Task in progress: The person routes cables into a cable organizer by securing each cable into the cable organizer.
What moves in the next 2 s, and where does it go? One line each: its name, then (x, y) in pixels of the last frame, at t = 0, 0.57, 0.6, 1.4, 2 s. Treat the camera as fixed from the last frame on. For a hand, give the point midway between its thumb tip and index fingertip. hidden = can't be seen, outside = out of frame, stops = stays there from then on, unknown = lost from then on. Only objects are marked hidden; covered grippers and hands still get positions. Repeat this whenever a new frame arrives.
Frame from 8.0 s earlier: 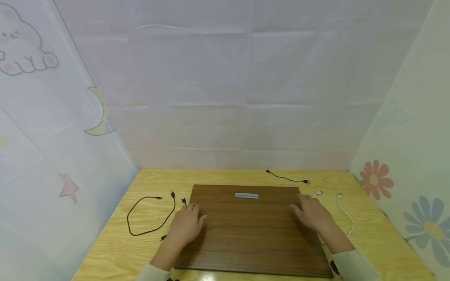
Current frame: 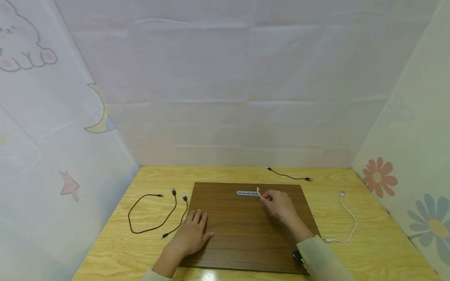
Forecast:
left hand: (214, 225) (227, 212) (228, 211) (248, 194) (258, 194)

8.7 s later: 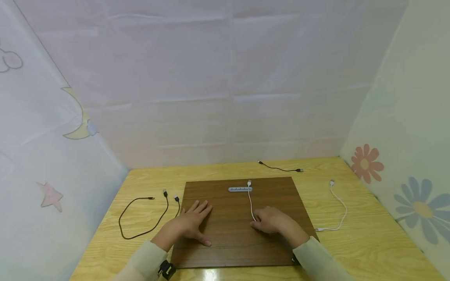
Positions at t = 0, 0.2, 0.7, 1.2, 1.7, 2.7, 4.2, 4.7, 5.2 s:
right hand: (260, 226) (261, 226) (262, 227) (266, 221) (295, 195) (329, 193) unknown

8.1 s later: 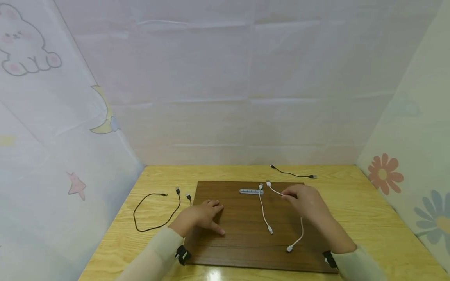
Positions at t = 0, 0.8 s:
longer white USB cable: (301, 218) (292, 219)
left hand: (229, 220) (251, 191)
right hand: (288, 198) (277, 200)

